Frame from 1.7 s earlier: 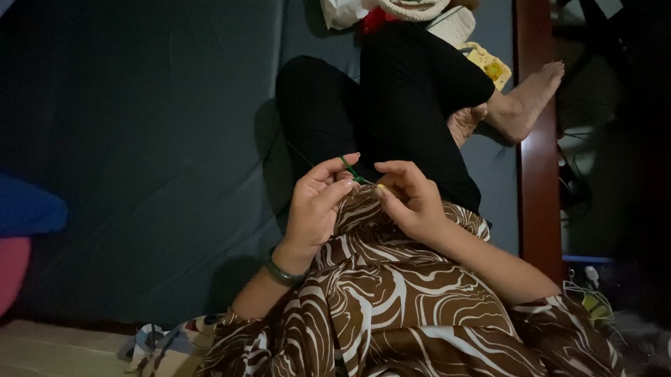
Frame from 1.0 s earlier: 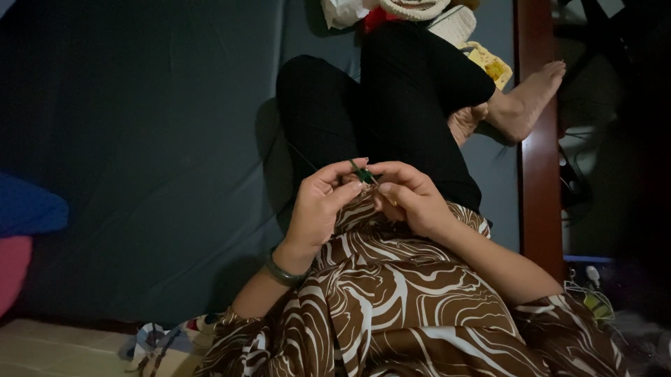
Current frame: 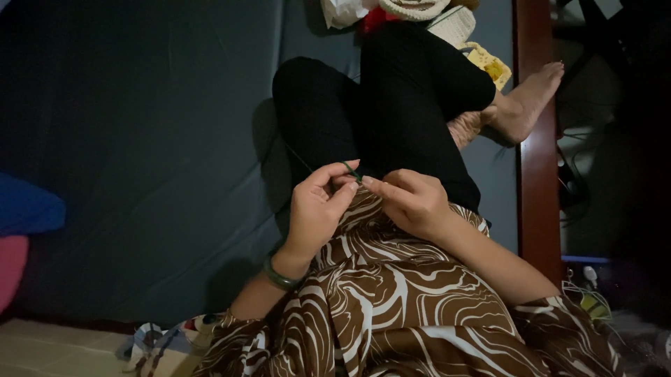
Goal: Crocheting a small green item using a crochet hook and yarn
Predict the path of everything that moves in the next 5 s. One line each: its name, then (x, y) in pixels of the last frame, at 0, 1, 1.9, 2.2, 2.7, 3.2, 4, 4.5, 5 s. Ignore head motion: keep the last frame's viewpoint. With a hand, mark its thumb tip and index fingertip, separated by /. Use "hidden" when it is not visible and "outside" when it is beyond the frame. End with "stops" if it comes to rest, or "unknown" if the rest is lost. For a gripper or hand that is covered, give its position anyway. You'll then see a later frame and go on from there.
crochet hook with yellow handle: (366, 183) hidden (375, 183) (369, 182) (367, 182) (381, 187) (372, 182) stops
left hand: (356, 186)/(357, 163) (353, 184)/(359, 168) (370, 183)/(363, 153) (360, 182)/(354, 155) (351, 181)/(354, 158) (348, 185)/(356, 161) (357, 184)/(358, 161) stops

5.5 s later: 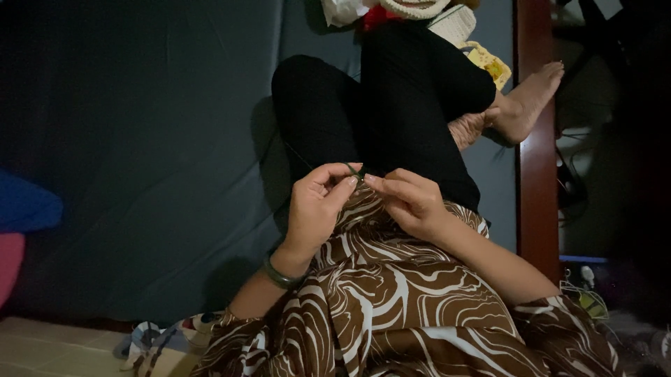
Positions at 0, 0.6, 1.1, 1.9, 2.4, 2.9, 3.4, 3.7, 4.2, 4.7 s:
crochet hook with yellow handle: (369, 183) (382, 187) (372, 186) (366, 183) (366, 181) (369, 181) (368, 180) (367, 180) (371, 181) (375, 180)

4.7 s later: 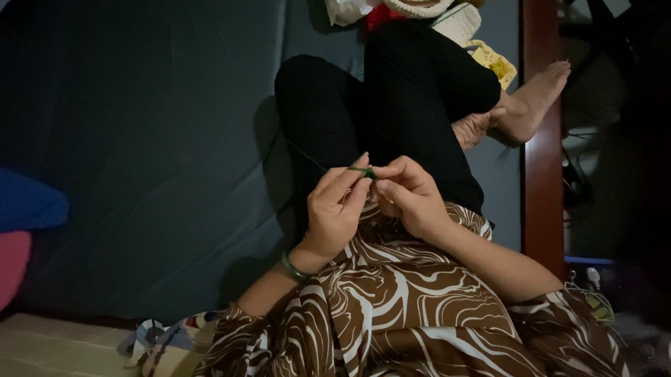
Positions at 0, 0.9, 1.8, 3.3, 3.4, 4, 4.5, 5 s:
small green crochet piece with yarn: (370, 173) (355, 177) (361, 176) (356, 189) (354, 190) (352, 190) (353, 188) (359, 185)
crochet hook with yellow handle: (375, 181) (366, 182) (379, 184) (372, 193) (367, 193) (363, 193) (363, 192) hidden
left hand: (367, 179)/(367, 158) (352, 184)/(356, 159) (360, 182)/(361, 154) (349, 193)/(360, 173) (347, 195)/(359, 175) (347, 192)/(363, 174) (351, 191)/(366, 172) (358, 185)/(368, 169)
right hand: (384, 183)/(377, 171) (384, 188)/(362, 173) (384, 193)/(371, 174) (383, 200)/(366, 184) (384, 201)/(364, 188) (383, 200)/(363, 190) (383, 199)/(366, 189) (385, 197)/(372, 192)

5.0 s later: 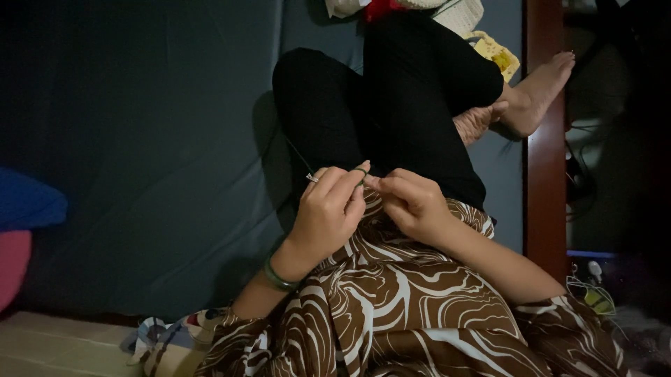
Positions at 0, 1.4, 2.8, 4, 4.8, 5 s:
small green crochet piece with yarn: (361, 182) (349, 171) (361, 180) (353, 188) (353, 177) (357, 172)
crochet hook with yellow handle: hidden (362, 175) (374, 186) (362, 191) (372, 187) (372, 182)
left hand: (360, 182)/(370, 166) (347, 174)/(352, 152) (355, 183)/(358, 197) (349, 180)/(349, 195) (352, 175)/(353, 185) (357, 173)/(358, 175)
right hand: (388, 194)/(374, 189) (380, 183)/(361, 167) (383, 192)/(370, 177) (381, 197)/(362, 189) (386, 195)/(364, 183) (386, 189)/(369, 179)

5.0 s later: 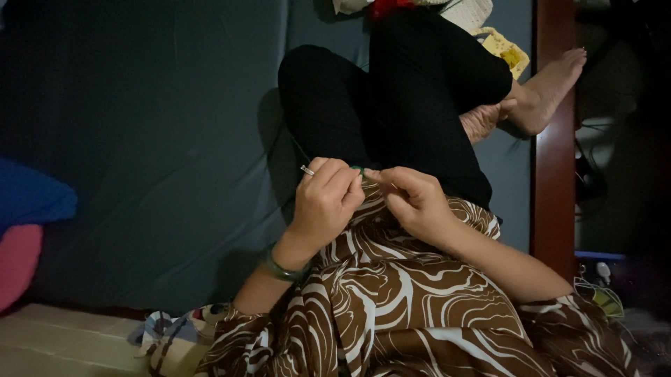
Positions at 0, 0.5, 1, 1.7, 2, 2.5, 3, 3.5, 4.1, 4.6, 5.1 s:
left hand: (360, 172)/(360, 175) (353, 175)/(359, 181) (358, 179)/(362, 184) (357, 178)/(361, 177) (348, 171)/(354, 168) (352, 186)/(360, 161) (351, 188)/(361, 164) (351, 181)/(362, 163) (352, 180)/(364, 166) (355, 174)/(361, 154) (361, 170)/(368, 154)

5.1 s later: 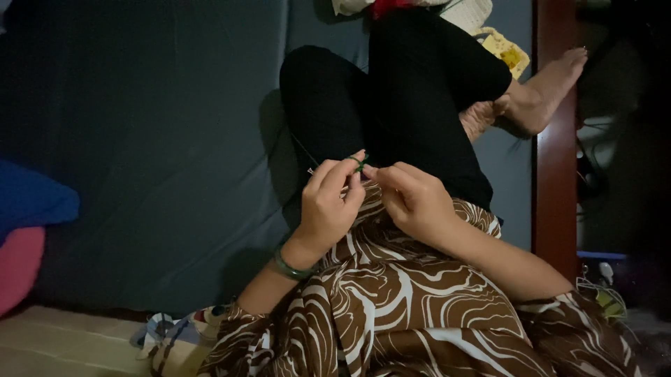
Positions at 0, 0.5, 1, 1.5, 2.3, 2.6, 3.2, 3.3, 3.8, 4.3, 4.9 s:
small green crochet piece with yarn: (361, 165) (359, 164) (357, 166) (356, 169) (336, 160) (330, 159) (336, 160) (337, 159) (334, 156) (335, 156) (340, 159)
crochet hook with yellow handle: (367, 173) (366, 171) (365, 174) (364, 177) (344, 163) (339, 162) (354, 170) (354, 170) (343, 161) (346, 163) (356, 170)
left hand: (359, 170)/(365, 154) (356, 167)/(358, 155) (356, 169)/(357, 161) (352, 167)/(354, 156) (335, 165)/(328, 139) (324, 160)/(327, 135) (330, 161)/(336, 140) (328, 161)/(337, 140) (327, 160)/(333, 134) (329, 162)/(331, 132) (334, 161)/(341, 145)
right hand: (386, 182)/(371, 179) (384, 180)/(371, 181) (382, 181)/(370, 181) (373, 180)/(364, 173) (363, 168)/(344, 154) (365, 170)/(341, 157) (366, 176)/(346, 163) (368, 173)/(346, 162) (369, 170)/(346, 156) (368, 171)/(345, 158) (370, 174)/(351, 163)

